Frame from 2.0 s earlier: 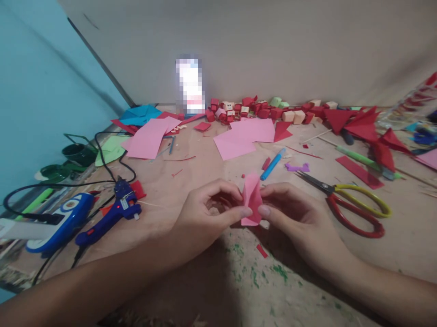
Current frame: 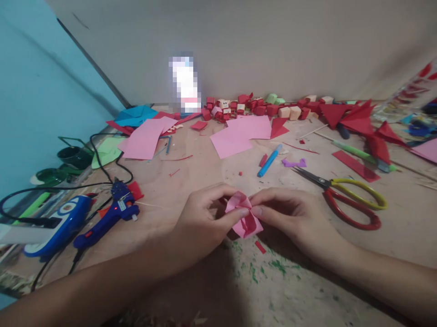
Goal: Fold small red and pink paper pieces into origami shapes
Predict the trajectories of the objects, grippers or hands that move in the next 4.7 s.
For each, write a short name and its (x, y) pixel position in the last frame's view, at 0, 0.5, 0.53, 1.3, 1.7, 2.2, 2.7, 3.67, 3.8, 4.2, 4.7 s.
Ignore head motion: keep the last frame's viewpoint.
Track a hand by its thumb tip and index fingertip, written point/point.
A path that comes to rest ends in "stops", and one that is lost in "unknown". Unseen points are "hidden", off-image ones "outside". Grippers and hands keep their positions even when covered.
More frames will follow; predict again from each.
small pink origami box: (244, 215) (242, 219) (242, 219) (255, 208) (255, 211) (258, 210) (250, 213) (249, 213) (248, 213) (250, 213) (245, 212)
left hand: (248, 208)/(248, 205) (244, 208)/(247, 203) (244, 208)/(248, 202) (250, 208)/(239, 210) (249, 212)/(246, 210) (248, 216)/(256, 216) (246, 209)/(244, 205) (238, 203)/(242, 207) (236, 202)/(238, 205) (237, 210)/(248, 211) (237, 201)/(244, 204)
right hand: (246, 208)/(247, 212) (243, 215)/(245, 217) (244, 213)/(244, 217) (253, 202)/(250, 206) (252, 203)/(250, 205) (253, 203)/(252, 204) (254, 204)/(248, 210) (254, 204)/(249, 200) (254, 208)/(248, 204) (257, 202)/(252, 198) (254, 209)/(252, 205)

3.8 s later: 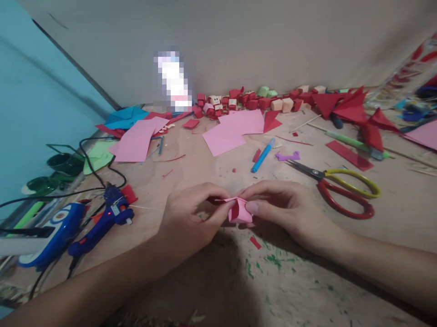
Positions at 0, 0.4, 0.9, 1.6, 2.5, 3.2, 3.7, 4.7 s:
left hand: (228, 199)/(230, 203) (228, 207)/(239, 208) (229, 198)/(236, 201) (227, 199)/(234, 204) (230, 205)/(228, 212) (233, 203)/(239, 205) (228, 200)/(237, 210) (228, 201)/(241, 205)
right hand: (244, 204)/(239, 201) (247, 198)/(243, 195) (245, 205)/(243, 202) (245, 203)/(241, 200) (245, 203)/(240, 200) (246, 203)/(241, 199) (238, 212)/(240, 208) (240, 211)/(239, 200)

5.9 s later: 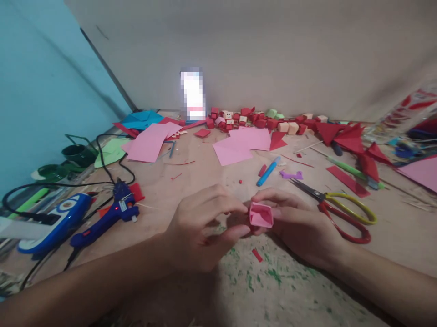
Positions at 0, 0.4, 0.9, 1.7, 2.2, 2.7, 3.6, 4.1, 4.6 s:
small pink origami box: (260, 215) (252, 221) (249, 222) (247, 222) (248, 212) (245, 214) (248, 222) (251, 225) (252, 229)
left hand: (244, 225)/(252, 215) (247, 232)/(245, 233) (238, 232)/(244, 234) (250, 232)/(244, 239) (256, 232)/(240, 209) (249, 220)/(245, 210) (243, 223)/(255, 212) (248, 227)/(257, 217) (250, 229)/(260, 220)
right hand: (268, 211)/(257, 202) (261, 220)/(253, 205) (257, 223)/(249, 208) (253, 219)/(248, 206) (258, 215)/(254, 195) (253, 213)/(249, 199) (247, 215)/(243, 230) (249, 217)/(242, 231) (249, 219)/(249, 238)

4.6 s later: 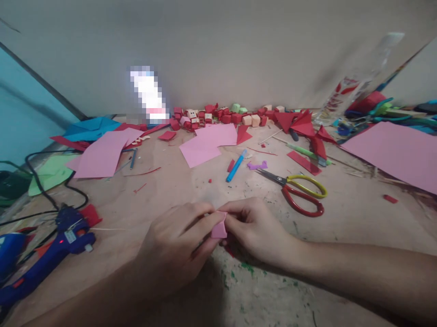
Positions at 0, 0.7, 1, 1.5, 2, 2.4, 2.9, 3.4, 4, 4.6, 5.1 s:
small pink origami box: (219, 227) (220, 223) (220, 223) (219, 226) (219, 227) (215, 217) (214, 208) (211, 207) (209, 205) (211, 208) (213, 210)
large pink paper sheet: (397, 153) (397, 153) (397, 153) (397, 153) (397, 153) (397, 153) (397, 153) (397, 153) (397, 153) (397, 153) outside
left hand: (217, 227)/(225, 216) (220, 229)/(227, 218) (216, 227)/(224, 215) (220, 230)/(224, 218) (219, 233)/(223, 217) (215, 222)/(220, 211) (216, 219)/(216, 201) (209, 214)/(215, 199) (210, 213)/(212, 200) (213, 216)/(215, 203) (214, 218)/(217, 203)
right hand: (216, 217)/(217, 237) (212, 218)/(211, 233) (214, 218)/(207, 227) (222, 221)/(210, 232) (223, 223)/(215, 232) (217, 214)/(208, 218) (216, 204)/(212, 197) (211, 220)/(208, 203) (222, 206)/(217, 191) (418, 130)/(434, 130) (425, 145)/outside

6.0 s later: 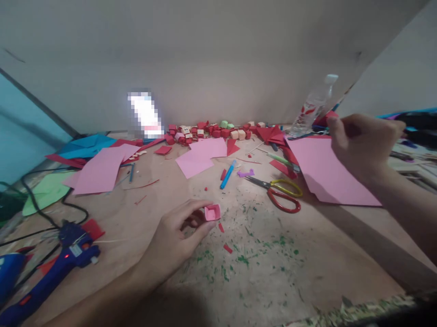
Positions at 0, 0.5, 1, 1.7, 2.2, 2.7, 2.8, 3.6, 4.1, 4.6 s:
small pink origami box: (212, 213) (202, 203) (205, 208) (210, 214) stops
left hand: (212, 220)/(215, 209) (204, 209)/(203, 195) (201, 209)/(208, 201) (208, 215)/(214, 208) (211, 215)/(216, 209) (209, 216)/(217, 208) (208, 215)/(216, 207) (207, 214)/(215, 206) (209, 215)/(216, 208) (210, 216)/(217, 209)
right hand: (327, 129)/(331, 133) (207, 196)/(199, 192) (205, 202)/(200, 206) (214, 211)/(206, 219) (213, 212)/(206, 220) (214, 211)/(213, 222) (213, 211)/(211, 221) (211, 211)/(207, 220) (214, 212)/(211, 223) (214, 213)/(213, 224)

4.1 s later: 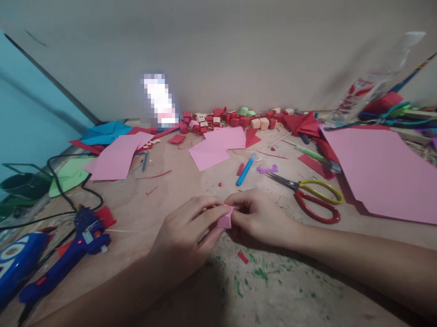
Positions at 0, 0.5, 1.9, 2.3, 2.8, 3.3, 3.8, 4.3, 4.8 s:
small pink origami box: (225, 217) (227, 218) (220, 198) (217, 198) (212, 209) (210, 217) (212, 209) (216, 212) (218, 202)
left hand: (223, 218)/(232, 212) (224, 220)/(233, 212) (215, 205)/(219, 190) (215, 208)/(210, 184) (205, 208)/(215, 197) (203, 213)/(215, 211) (207, 208)/(214, 202) (212, 210)/(218, 205) (216, 211)/(220, 196)
right hand: (229, 215)/(225, 227) (229, 216)/(227, 228) (226, 195)/(219, 191) (222, 200)/(219, 190) (214, 213)/(210, 201) (210, 227)/(210, 211) (215, 216)/(213, 201) (216, 208)/(211, 203) (222, 200)/(218, 193)

